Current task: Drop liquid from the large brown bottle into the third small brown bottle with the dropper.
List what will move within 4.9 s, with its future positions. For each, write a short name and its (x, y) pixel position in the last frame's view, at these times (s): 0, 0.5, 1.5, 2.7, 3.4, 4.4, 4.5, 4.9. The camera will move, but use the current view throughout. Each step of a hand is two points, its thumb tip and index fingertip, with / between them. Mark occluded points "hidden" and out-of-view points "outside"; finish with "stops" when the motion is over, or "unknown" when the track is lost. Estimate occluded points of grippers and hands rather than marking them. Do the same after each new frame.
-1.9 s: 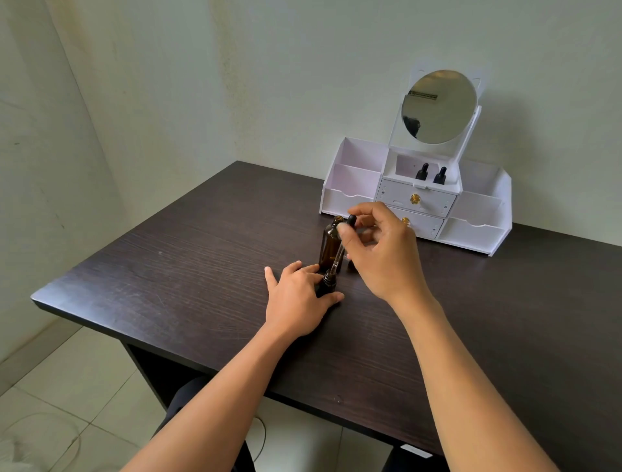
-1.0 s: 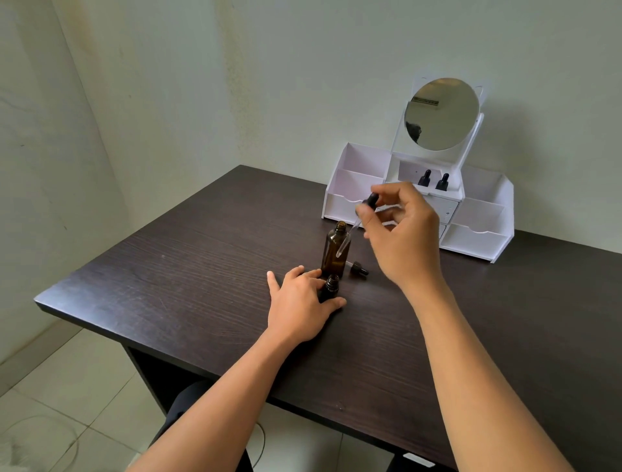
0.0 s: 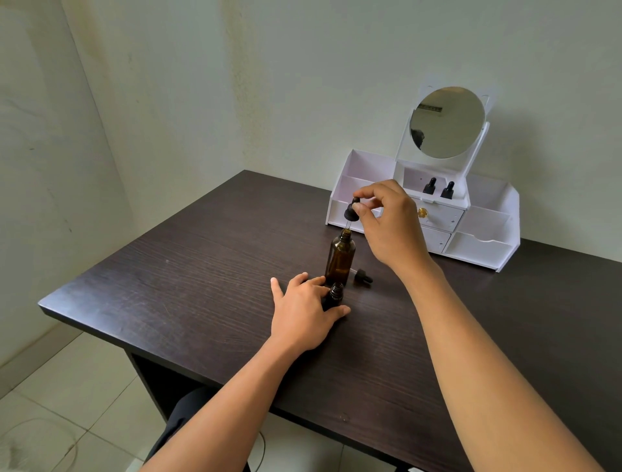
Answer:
long glass dropper with black cap: (352, 213) (346, 233) (345, 234) (345, 229) (348, 227) (378, 221) (371, 230) (360, 240)
right hand: (358, 205)/(353, 199) (356, 207)/(350, 206) (349, 221)/(347, 217) (350, 214)/(346, 211) (355, 209)/(351, 210) (391, 201)/(390, 190) (383, 211)/(380, 204) (371, 222)/(367, 217)

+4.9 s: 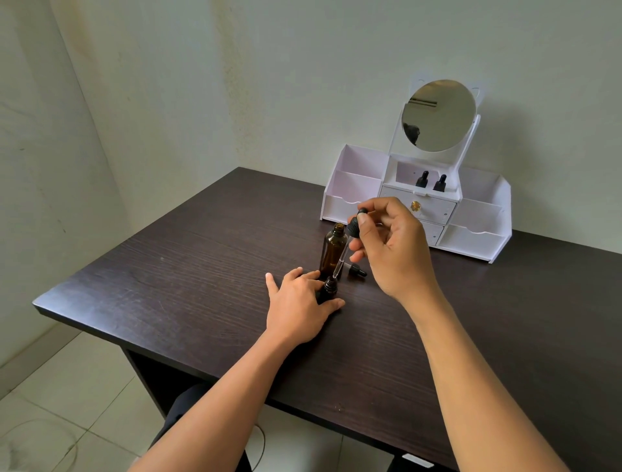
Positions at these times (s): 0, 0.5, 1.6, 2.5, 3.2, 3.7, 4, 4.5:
long glass dropper with black cap: (352, 233) (349, 239) (366, 191) (342, 212) (339, 227) (338, 226) (339, 219) (366, 181)
right hand: (362, 214)/(359, 210) (357, 223)/(353, 220) (369, 181)/(376, 171) (343, 199)/(343, 197) (340, 212)/(341, 209) (337, 215)/(340, 212) (341, 206)/(343, 203) (377, 161)/(379, 160)

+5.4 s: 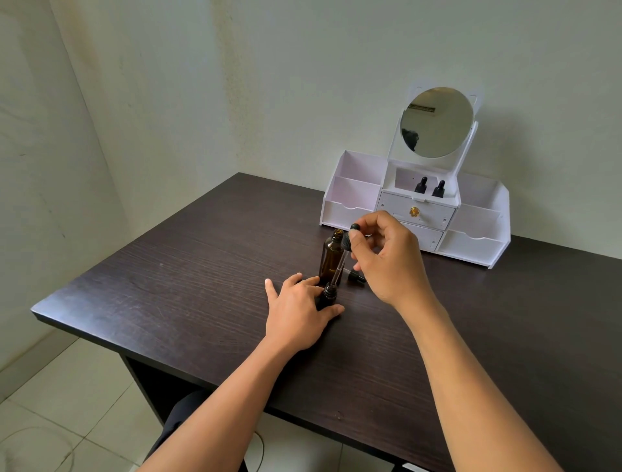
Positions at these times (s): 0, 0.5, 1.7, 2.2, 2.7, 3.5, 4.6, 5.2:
long glass dropper with black cap: (347, 245) (345, 248) (351, 233) (355, 198) (340, 221) (338, 233) (363, 196) (349, 243)
right hand: (351, 229)/(354, 228) (351, 233)/(349, 219) (351, 218)/(357, 206) (355, 188)/(360, 175) (342, 209)/(339, 207) (340, 217)/(337, 214) (375, 180)/(373, 179) (356, 227)/(355, 219)

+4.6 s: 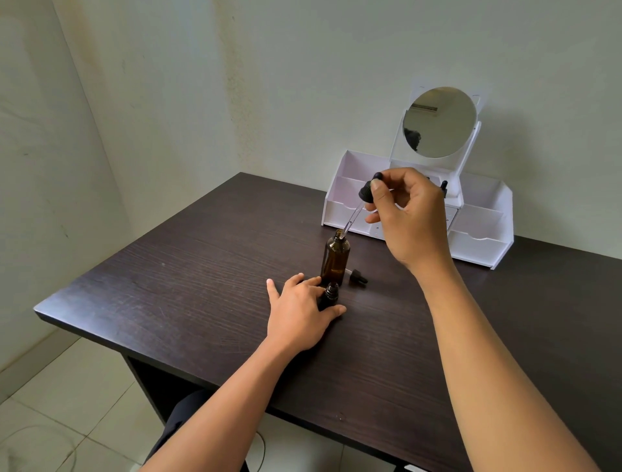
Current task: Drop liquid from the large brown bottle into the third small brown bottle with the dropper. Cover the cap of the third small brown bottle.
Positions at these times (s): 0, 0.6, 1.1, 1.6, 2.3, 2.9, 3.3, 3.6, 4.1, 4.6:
long glass dropper with black cap: (365, 197) (351, 243) (347, 246) (345, 250) (367, 192) (342, 222) (340, 233) stops
short black dropper cap: (357, 277) (357, 277) (357, 277) (357, 277) (357, 277) (357, 277) (355, 279) (367, 273) (345, 259) (335, 283)
right hand: (377, 180)/(375, 180) (358, 228)/(357, 219) (353, 231)/(353, 225) (340, 241)/(349, 234) (364, 182)/(377, 172) (341, 212)/(345, 204) (357, 268)/(357, 257) (366, 272)/(365, 265) (347, 258)/(337, 244) (325, 282)/(331, 278)

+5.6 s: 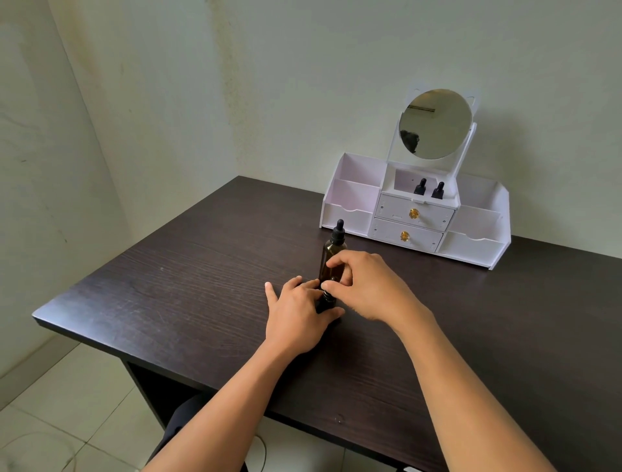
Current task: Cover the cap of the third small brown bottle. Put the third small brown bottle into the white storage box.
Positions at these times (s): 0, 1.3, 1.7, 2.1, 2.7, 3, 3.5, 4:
short black dropper cap: (330, 287) (330, 287) (372, 271) (447, 187) (412, 165) (406, 175) (404, 182) (408, 178)
small brown glass bottle: (327, 303) (321, 304) (363, 289) (434, 208) (407, 181) (402, 185) stops
left hand: (340, 303)/(330, 292) (329, 302)/(327, 285) (346, 308)/(324, 284) (348, 270)/(320, 251) (346, 272)/(325, 259) stops
right hand: (324, 282)/(322, 258) (319, 279)/(334, 285) (360, 265)/(369, 273) (440, 188)/(442, 181) (413, 160)/(409, 160) (407, 174)/(403, 179) (416, 176)/(406, 167) (415, 280)/(418, 268)

